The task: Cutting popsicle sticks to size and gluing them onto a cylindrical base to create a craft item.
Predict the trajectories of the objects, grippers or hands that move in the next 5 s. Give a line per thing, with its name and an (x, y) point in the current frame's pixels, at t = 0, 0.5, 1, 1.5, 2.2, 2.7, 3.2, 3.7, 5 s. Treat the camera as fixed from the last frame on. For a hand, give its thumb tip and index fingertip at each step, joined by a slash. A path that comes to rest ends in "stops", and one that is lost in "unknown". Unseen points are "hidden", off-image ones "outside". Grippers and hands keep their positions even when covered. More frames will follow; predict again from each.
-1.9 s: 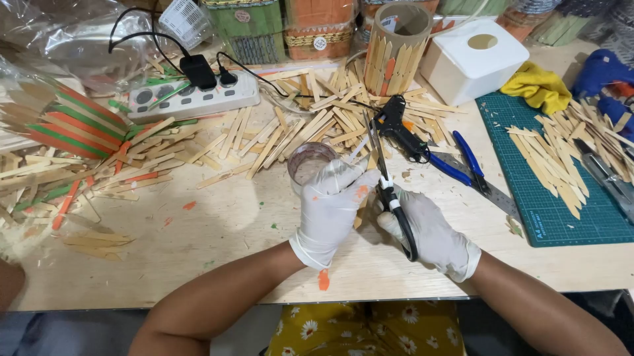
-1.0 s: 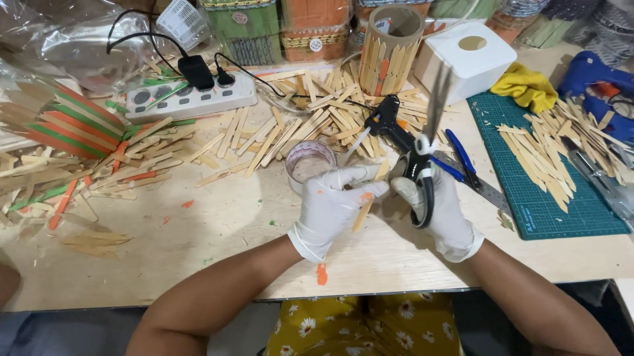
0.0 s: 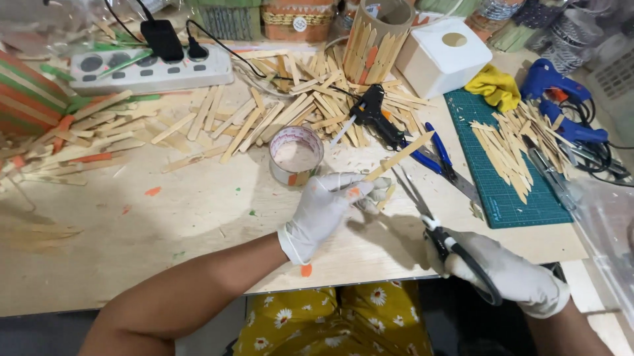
black and white scissors: (437, 232) (412, 212) (403, 209) (391, 203) (392, 196) (388, 197) (385, 196) (386, 201) (455, 201)
pointed plain popsicle stick: (399, 157) (405, 172) (399, 176) (397, 163) (387, 158) (383, 158) (380, 156) (392, 159) (408, 217)
left hand: (369, 185)/(378, 179) (370, 197)/(381, 197) (384, 203)/(378, 192) (368, 182)/(363, 176) (386, 188)/(373, 161) (366, 181)/(356, 173) (374, 177)/(363, 170) (373, 179)/(366, 175) (395, 221)/(400, 213)
right hand: (439, 267)/(445, 272) (420, 246)/(424, 253) (399, 246)/(413, 253) (388, 231)/(390, 236) (384, 219)/(387, 222) (382, 222)/(384, 219) (375, 219)/(383, 223) (377, 223)/(380, 228) (406, 220)/(417, 215)

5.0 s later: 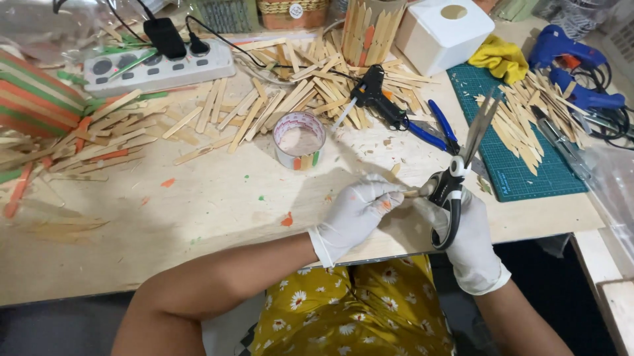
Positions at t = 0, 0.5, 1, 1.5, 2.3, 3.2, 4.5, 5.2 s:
black and white scissors: (456, 173) (427, 142) (413, 201) (405, 199) (402, 197) (400, 192) (401, 200) (402, 199)
pointed plain popsicle stick: (410, 193) (389, 169) (384, 167) (384, 169) (385, 169) (384, 165) (388, 161) (393, 165)
left hand: (398, 197)/(402, 189) (386, 182)/(384, 171) (382, 183)/(382, 168) (384, 183)/(383, 186) (383, 184)/(385, 180) (385, 184)/(380, 165) (377, 175)/(378, 159) (395, 181)/(386, 171)
right hand: (408, 196)/(419, 190) (393, 178)/(403, 171) (403, 229)/(424, 233) (398, 228)/(421, 232) (399, 229)/(416, 232) (397, 222)/(422, 234) (389, 232)/(382, 227) (403, 233)/(387, 238)

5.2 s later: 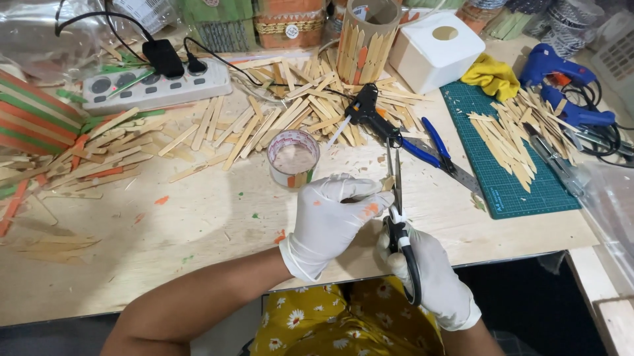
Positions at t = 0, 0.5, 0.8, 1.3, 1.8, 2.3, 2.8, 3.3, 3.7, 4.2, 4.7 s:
black and white scissors: (396, 218) (398, 217) (399, 209) (431, 162) (427, 132) (436, 133) (424, 157) (409, 164) (427, 150) (425, 141) (418, 180)
pointed plain popsicle stick: (386, 184) (386, 184) (386, 177) (376, 166) (371, 167) (376, 168) (372, 171) (368, 180) (364, 180) (369, 198) (376, 178)
left hand: (388, 200)/(379, 190) (388, 199)/(379, 188) (390, 190)/(381, 178) (375, 179)/(369, 164) (375, 180)/(362, 166) (383, 184)/(373, 166) (373, 187)/(364, 170) (366, 197)/(363, 176) (358, 188)/(371, 165) (365, 196)/(380, 188) (377, 198)/(387, 190)
right hand: (397, 253)/(382, 256) (393, 248)/(384, 249) (394, 239)/(398, 245) (401, 193)/(404, 189) (373, 164)/(388, 155) (382, 158)/(395, 155) (376, 171)/(392, 163) (375, 179)/(382, 174) (406, 157)/(411, 157) (412, 164)/(427, 158) (440, 197)/(442, 178)

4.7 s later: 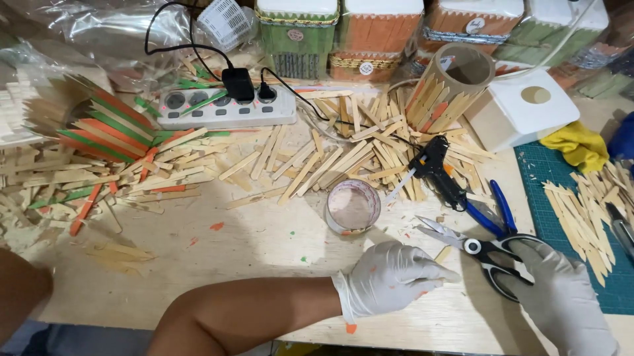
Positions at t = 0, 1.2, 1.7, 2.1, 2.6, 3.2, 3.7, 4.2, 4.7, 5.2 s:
black and white scissors: (475, 247) (501, 263) stops
black hot glue gun: (437, 167) (437, 167) (437, 167) (437, 167) (437, 167) (437, 167) (437, 167) (437, 167) (440, 163) (503, 164)
pointed plain popsicle stick: (442, 256) (474, 295) (503, 295) (463, 275) (448, 263) (449, 276) (440, 286) (430, 265) (437, 297) (418, 262)
left hand: (438, 278)/(453, 275) (388, 178)/(398, 163) (341, 113)/(338, 104) (392, 206)/(398, 191) (364, 219)/(360, 198) (402, 272)/(400, 279) (420, 282)/(422, 284) (415, 276)/(413, 275) (418, 303)/(417, 305) (394, 280)/(398, 282)
right hand: (499, 273)/(503, 250) (478, 289)/(486, 288) (505, 296)/(515, 299) (476, 293)/(489, 287) (460, 275)/(467, 274) (461, 283)/(466, 287) (473, 279)/(469, 297) (456, 233)/(461, 224) (442, 185)/(454, 164) (509, 189)/(488, 183)

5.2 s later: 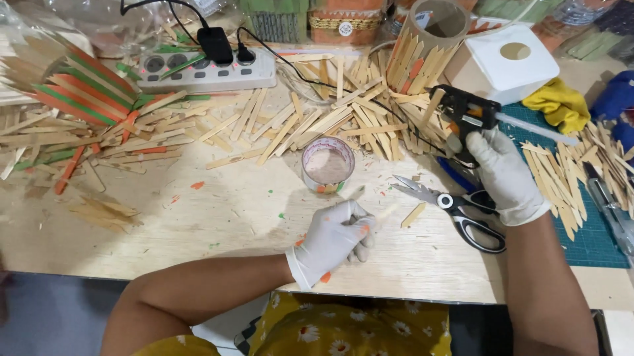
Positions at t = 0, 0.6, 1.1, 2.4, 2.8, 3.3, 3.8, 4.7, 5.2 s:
black hot glue gun: (466, 112) (437, 161) (447, 131) (408, 193) (408, 193) (407, 193) (401, 195) (431, 125) (431, 125)
pointed plain popsicle stick: (385, 213) (376, 200) (386, 213) (351, 198) (352, 196) (353, 196) (349, 197) (374, 186) (379, 190)
left hand: (363, 230)/(366, 232) (361, 215)/(362, 217) (373, 226)/(374, 231) (352, 205)/(350, 208) (353, 207)/(351, 211) (352, 207)/(351, 211) (349, 203)/(348, 207) (359, 199)/(354, 200) (364, 196)/(356, 207)
right hand: (469, 135)/(453, 135) (429, 178)/(421, 164) (425, 142)/(430, 133) (406, 211)/(412, 194) (406, 210)/(413, 190) (403, 208)/(415, 197) (398, 211)/(407, 193) (391, 194)/(401, 165) (393, 203)/(390, 183)

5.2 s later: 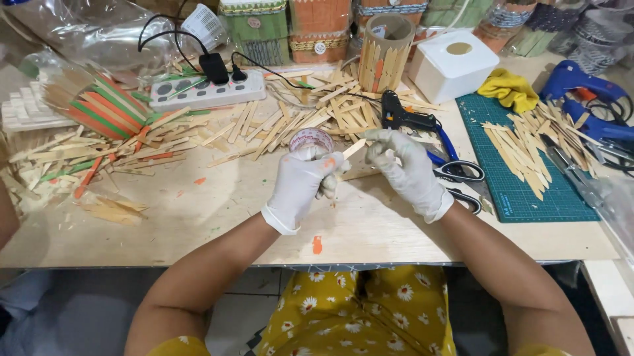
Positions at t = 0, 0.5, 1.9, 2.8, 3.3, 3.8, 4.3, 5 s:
short cylindrical tape-core base: (311, 147) hidden (336, 125) (346, 136) (341, 150) (345, 162) stops
pointed plain popsicle stick: (353, 149) (356, 125) (371, 130) (357, 137) (378, 155) (358, 169) (356, 172) (353, 172)
left hand: (341, 156)/(336, 166) (345, 133)/(338, 141) (353, 152)/(347, 136) (357, 158)/(354, 142) (346, 171)/(347, 156) (342, 186)/(339, 176) (342, 184)/(337, 176) (350, 185)/(340, 177)
right hand: (364, 156)/(362, 145) (486, 79)/(489, 66) (379, 137)/(382, 132) (358, 149)/(364, 146) (389, 138)/(387, 142) (359, 152)/(362, 156) (351, 154)/(353, 156) (349, 158)/(351, 158)

